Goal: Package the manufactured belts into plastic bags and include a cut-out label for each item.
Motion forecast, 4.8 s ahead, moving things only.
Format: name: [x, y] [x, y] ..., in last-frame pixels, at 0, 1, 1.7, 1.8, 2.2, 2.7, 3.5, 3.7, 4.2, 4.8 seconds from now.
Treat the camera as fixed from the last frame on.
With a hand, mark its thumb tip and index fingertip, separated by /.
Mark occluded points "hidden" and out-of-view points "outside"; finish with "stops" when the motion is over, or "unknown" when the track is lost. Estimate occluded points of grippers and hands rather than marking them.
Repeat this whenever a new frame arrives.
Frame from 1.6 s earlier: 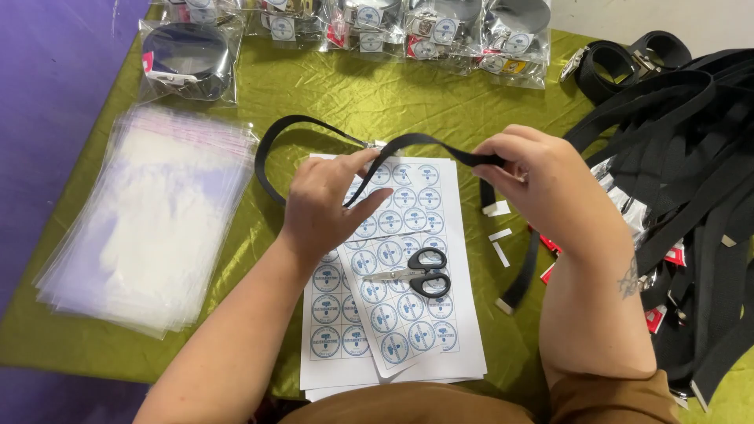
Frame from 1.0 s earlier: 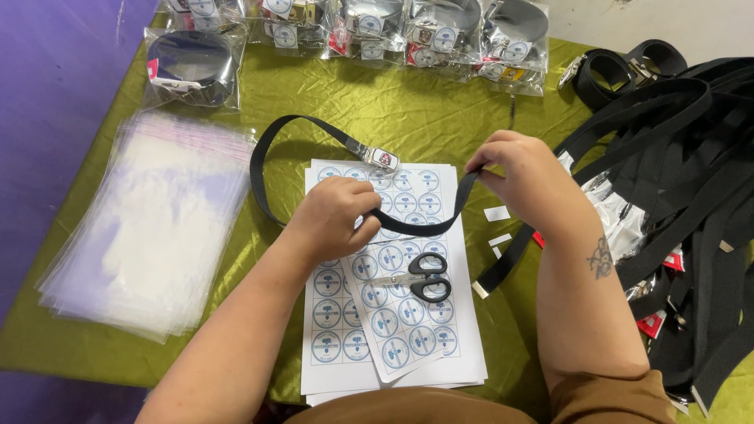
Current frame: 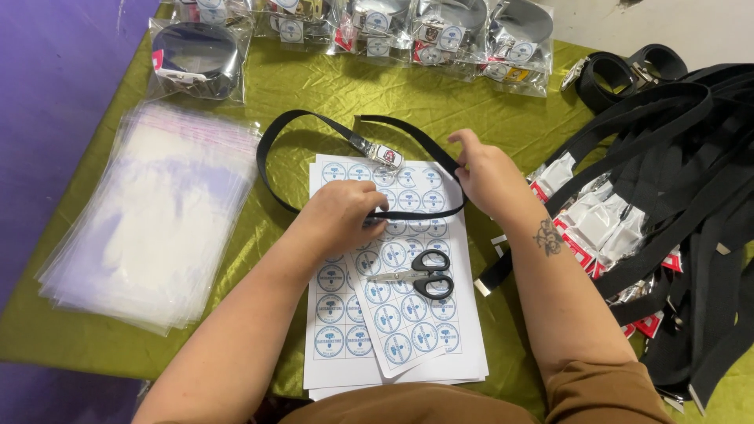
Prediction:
black belt with metal buckle: [365, 200] [383, 188] [381, 183] [381, 183] [383, 180] [390, 177] [389, 182] [390, 179] [397, 179] [403, 176]
left hand: [380, 218]/[379, 209] [382, 220]/[385, 205] [378, 213]/[381, 195] [383, 213]/[385, 199] [376, 214]/[377, 198] [379, 214]/[376, 204] [331, 177]/[333, 163] [321, 184]/[320, 170] [347, 163]/[344, 128] [366, 178]/[377, 157]
right hand: [463, 175]/[454, 143] [394, 191]/[409, 171] [424, 211]/[422, 216] [398, 224]/[402, 214] [438, 214]/[435, 207] [431, 216]/[426, 202] [421, 215]/[414, 213] [431, 209]/[423, 206] [395, 226]/[399, 203] [397, 195]/[391, 192]

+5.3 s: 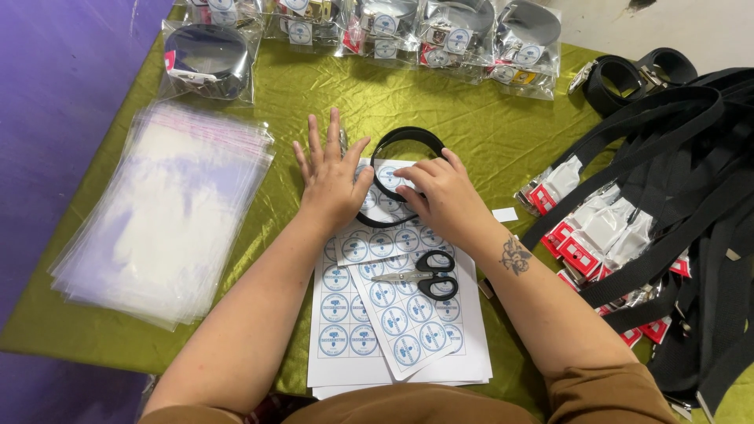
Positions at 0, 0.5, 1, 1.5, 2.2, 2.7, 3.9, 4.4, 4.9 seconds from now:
black belt with metal buckle: [398, 174] [396, 174] [406, 160] [403, 156] [410, 142] [405, 169] [400, 179] [396, 172] [396, 168]
left hand: [370, 170]/[369, 140] [345, 164]/[345, 134] [369, 174]/[372, 146] [372, 171]/[369, 147] [381, 179]/[375, 135] [360, 201]/[364, 189] [290, 160]/[284, 118] [278, 152]/[252, 143] [256, 141]/[256, 146]
right hand: [398, 189]/[398, 177] [376, 234]/[377, 189] [409, 204]/[395, 197] [414, 170]/[404, 158] [404, 170]/[391, 150] [400, 206]/[384, 189] [398, 229]/[407, 167] [407, 198]/[410, 160] [411, 188]/[407, 167]

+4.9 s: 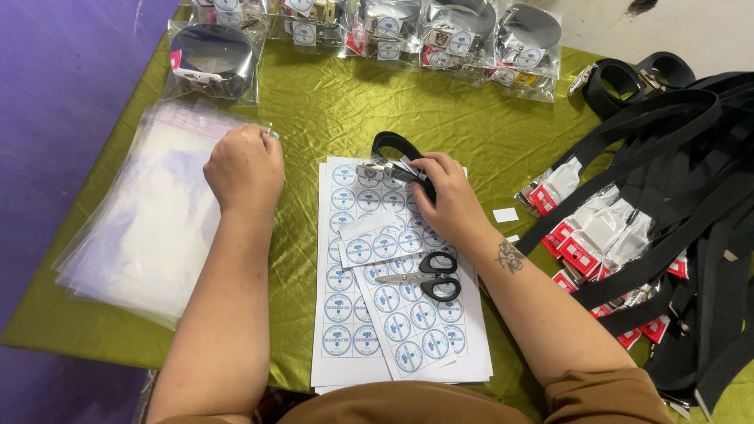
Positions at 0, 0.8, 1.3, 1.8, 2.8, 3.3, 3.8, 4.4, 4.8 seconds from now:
black belt with metal buckle: [399, 166] [403, 154] [403, 155] [434, 142] [408, 176] [398, 185] [400, 181] [390, 179] [386, 175]
clear plastic bag: [171, 206] [317, 119] [317, 120] [346, 115] [340, 124] [323, 133] [342, 116] [334, 131] [358, 149]
left hand: [262, 138]/[261, 144] [336, 150]/[343, 139] [335, 159]/[344, 150] [344, 168]/[355, 140] [374, 174]/[393, 152] [356, 162]/[378, 134] [398, 183]/[414, 171] [270, 127]/[282, 121] [342, 145]/[343, 139]
right hand: [414, 186]/[410, 165] [420, 173]/[420, 144] [426, 173]/[411, 152] [449, 159]/[450, 128] [426, 176]/[442, 131] [407, 192]/[413, 138] [415, 188]/[422, 134] [403, 191]/[393, 164] [404, 196]/[409, 157]

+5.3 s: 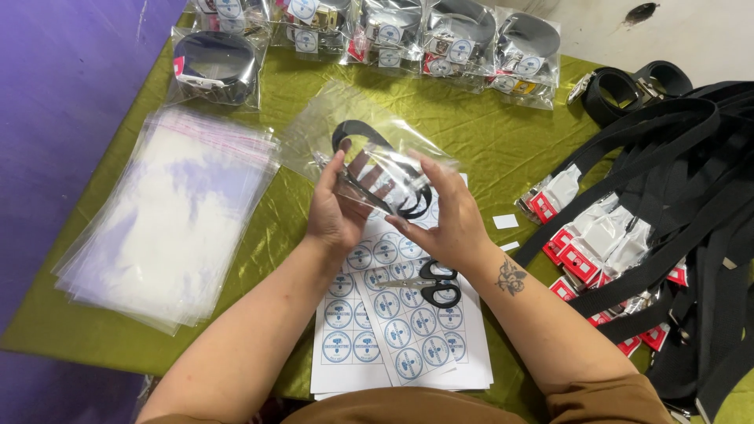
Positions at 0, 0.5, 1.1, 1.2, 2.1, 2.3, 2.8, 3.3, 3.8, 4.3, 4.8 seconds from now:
black belt with metal buckle: [379, 168] [373, 148] [392, 143] [390, 147] [382, 169] [382, 172] [381, 173] [380, 174] [382, 174] [382, 176] [380, 181]
clear plastic bag: [368, 155] [352, 136] [398, 159] [398, 162] [400, 182] [400, 184] [399, 184] [402, 187] [403, 189] [407, 194] [405, 198]
left hand: [342, 155]/[350, 147] [346, 146]/[354, 125] [366, 154]/[400, 150] [312, 148]/[364, 139] [316, 132]/[330, 128] [324, 134]/[344, 138] [333, 142]/[345, 141] [332, 143]/[346, 145] [338, 145]/[348, 147] [341, 153]/[345, 150] [344, 163]/[349, 152]
right hand: [383, 213]/[419, 152] [403, 200]/[386, 187] [411, 196]/[404, 183] [404, 198]/[400, 186] [402, 204]/[401, 185] [403, 199]/[399, 195] [401, 207]/[398, 201] [402, 216]/[407, 210] [393, 216]/[392, 201] [401, 207]/[396, 204] [400, 222]/[405, 214]

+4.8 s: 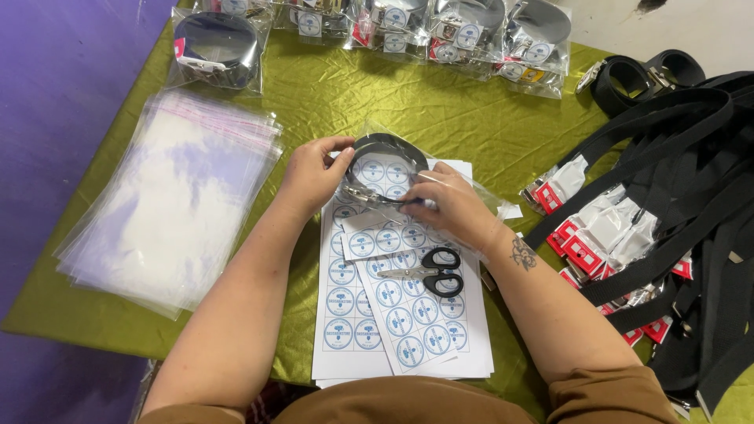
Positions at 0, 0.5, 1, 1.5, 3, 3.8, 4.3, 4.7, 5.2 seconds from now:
black belt with metal buckle: [385, 171] [382, 176] [382, 176] [382, 172] [372, 170] [382, 155] [369, 161] [376, 164] [381, 173]
clear plastic bag: [410, 188] [410, 191] [411, 191] [410, 189] [412, 183] [420, 164] [407, 173] [410, 178] [408, 191]
left hand: [348, 152]/[353, 141] [335, 166]/[334, 174] [329, 178]/[323, 178] [318, 195]/[314, 189] [327, 209]/[327, 177] [333, 168]/[328, 153] [347, 194]/[331, 138] [349, 199]/[340, 136] [354, 206]/[348, 141]
right hand: [405, 212]/[410, 205] [400, 215]/[399, 201] [418, 221]/[404, 197] [408, 207]/[416, 201] [406, 200]/[404, 183] [437, 174]/[434, 153] [417, 198]/[420, 172] [391, 205]/[387, 167] [398, 218]/[406, 212]

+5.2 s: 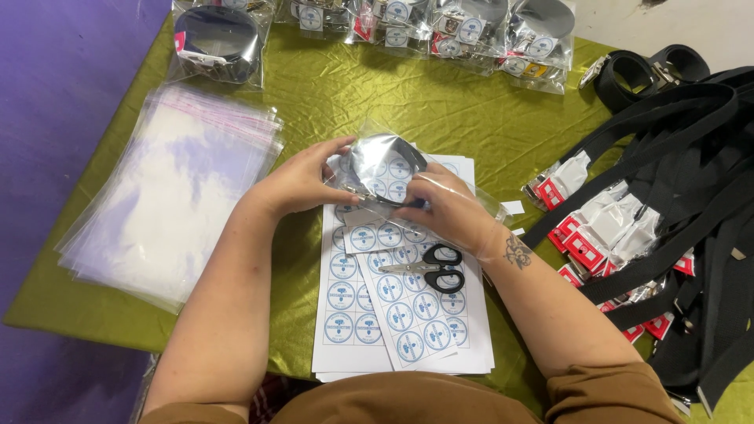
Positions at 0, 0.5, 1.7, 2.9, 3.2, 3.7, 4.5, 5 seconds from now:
black belt with metal buckle: [385, 171] [389, 177] [386, 166] [377, 161] [374, 169] [424, 179] [377, 145] [377, 145]
clear plastic bag: [412, 188] [415, 195] [417, 176] [409, 177] [419, 182] [473, 185] [416, 146] [416, 146]
left hand: [358, 204]/[352, 138] [358, 204]/[356, 145] [348, 193]/[334, 132] [360, 197]/[337, 124] [337, 123]/[344, 127] [333, 121]/[346, 130] [332, 134]/[313, 113] [395, 207]/[387, 201]
right hand: [402, 216]/[410, 210] [395, 213]/[406, 207] [404, 191]/[419, 155] [401, 204]/[397, 159] [395, 224]/[386, 170] [422, 244]/[415, 158] [528, 115]/[496, 120] [452, 257]/[449, 250]

